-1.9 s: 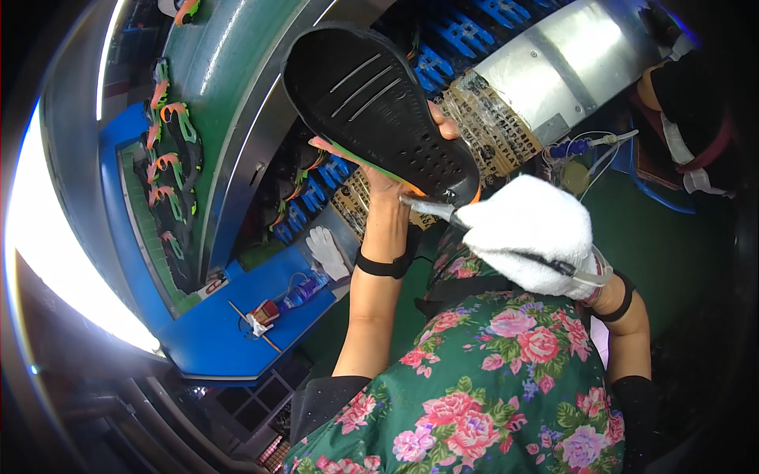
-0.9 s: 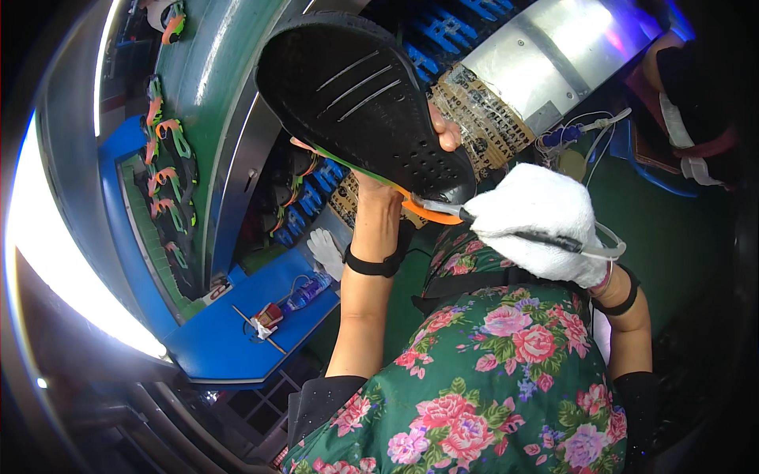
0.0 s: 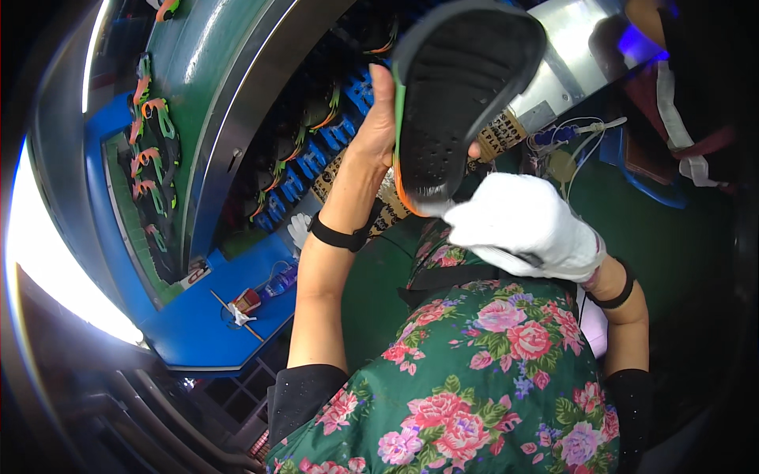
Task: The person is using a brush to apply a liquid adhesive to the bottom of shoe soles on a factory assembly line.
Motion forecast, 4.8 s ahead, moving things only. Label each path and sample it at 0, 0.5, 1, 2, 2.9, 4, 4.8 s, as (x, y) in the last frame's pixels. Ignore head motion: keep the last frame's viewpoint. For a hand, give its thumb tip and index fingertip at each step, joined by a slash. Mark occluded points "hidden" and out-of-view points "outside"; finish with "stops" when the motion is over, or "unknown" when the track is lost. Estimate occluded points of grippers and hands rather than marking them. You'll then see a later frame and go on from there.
glue brush with feed tube: (489, 233) (504, 204) (539, 138) (515, 128) (491, 125) (516, 172) (514, 180)
black shoe sole with orange and green trim: (448, 101) (477, 109) (470, 118) (483, 98) (408, 44) (391, 46) (472, 42)
left hand: (349, 67)/(467, 70) (423, 60)/(495, 98) (469, 122)/(493, 124) (436, 111)/(504, 100) (361, 75)/(448, 26) (335, 68)/(451, 19) (389, 41)/(456, 44)
right hand: (476, 246)/(457, 234) (495, 221)/(484, 212) (535, 147)/(530, 129) (527, 150)/(510, 117) (490, 142)/(477, 116) (508, 189)/(507, 176) (514, 204)/(504, 190)

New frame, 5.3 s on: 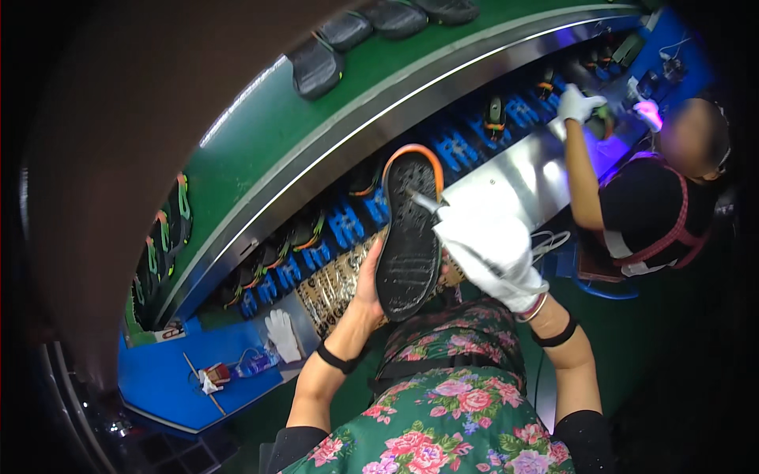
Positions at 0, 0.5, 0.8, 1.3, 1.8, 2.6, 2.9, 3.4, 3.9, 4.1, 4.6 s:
glue brush with feed tube: (457, 228) (458, 267) (455, 277) (485, 264) (525, 251) (509, 250) (494, 259) (506, 254) (493, 259) (499, 254) (500, 249)
black shoe sole with orange and green trim: (410, 231) (216, 186) hidden hidden hidden hidden hidden hidden hidden hidden hidden
left hand: (375, 234)/(422, 229) (183, 210)/(221, 165) (195, 202)/(214, 174) (284, 63)/(320, 57) outside (482, 36)/outside (390, 42)/(350, 16) (349, 75)/(313, 37) (334, 77)/(332, 53) (378, 42)/(374, 28) (234, 92)/(239, 84)
right hand: (451, 240)/(444, 227) (463, 273)/(455, 261) (447, 282)/(441, 268) (482, 267)/(475, 258) (522, 255)/(518, 246) (507, 254)/(501, 244) (489, 262)/(483, 253) (503, 258)/(496, 249) (486, 262)/(479, 254) (493, 256)/(487, 248) (494, 251)/(487, 242)

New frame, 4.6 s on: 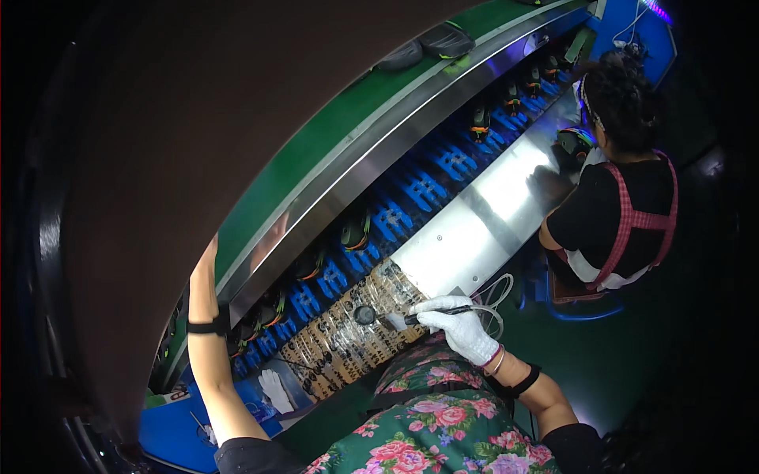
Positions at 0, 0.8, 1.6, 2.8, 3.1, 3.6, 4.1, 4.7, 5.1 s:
glue brush with feed tube: (429, 315) (362, 328) (335, 326) (341, 343) (346, 342) (356, 358) (368, 356) stops
black shoe sole with orange and green trim: hidden (374, 349) (344, 327) (348, 310) (341, 305) (324, 305) (319, 300) (314, 295) (313, 290)
left hand: (200, 198)/(204, 188) (339, 309)/(367, 308) (305, 329)/(345, 301) (313, 316)/(361, 298) (303, 311)/(354, 294) (290, 311)/(351, 303) (275, 313)/(336, 291) (272, 309)/(340, 290) (267, 309)/(333, 279)
right hand: (423, 317)/(417, 310) (369, 325)/(357, 314) (340, 335)/(323, 321) (345, 353)/(330, 341) (350, 353)/(334, 347) (358, 364)/(344, 354) (367, 364)/(355, 356) (373, 361)/(365, 354) (373, 362)/(367, 357)

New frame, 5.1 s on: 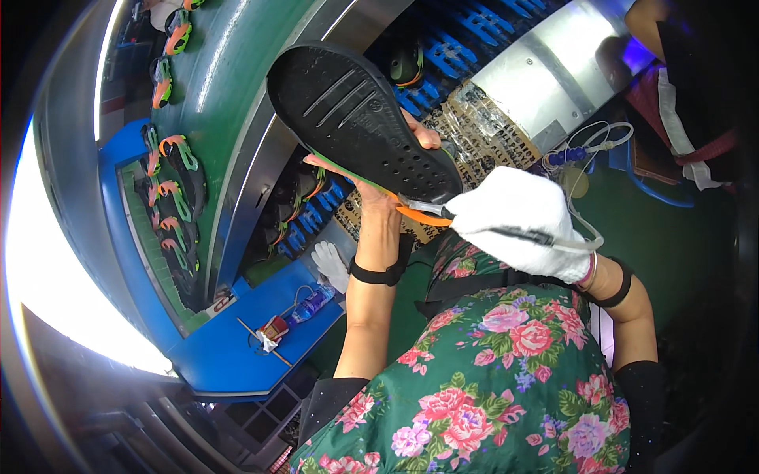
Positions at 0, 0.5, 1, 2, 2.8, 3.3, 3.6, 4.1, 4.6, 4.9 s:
glue brush with feed tube: (474, 223) (478, 226) (494, 213) (506, 222) (533, 148) (507, 115) (508, 147) (501, 135) (515, 159) (511, 190)
black shoe sole with orange and green trim: (362, 130) (368, 118) (382, 114) (460, 129) (465, 137) (472, 136) (470, 130) (449, 113) (424, 95) (414, 91)
left hand: (296, 176)/(392, 107) (297, 160)/(394, 95) (308, 153)/(416, 102) (403, 90)/(477, 112) (406, 143)/(455, 112) (426, 142)/(493, 120) (432, 151)/(492, 128) (414, 122)/(479, 92) (380, 118)/(448, 66) (376, 108)/(451, 59)
right hand: (474, 231)/(467, 222) (478, 236)/(465, 227) (488, 220)/(483, 210) (498, 238)/(489, 231) (529, 158)/(525, 145) (527, 152)/(504, 123) (522, 180)/(502, 134) (511, 164)/(494, 141) (512, 171)/(506, 157) (503, 197)/(498, 185)

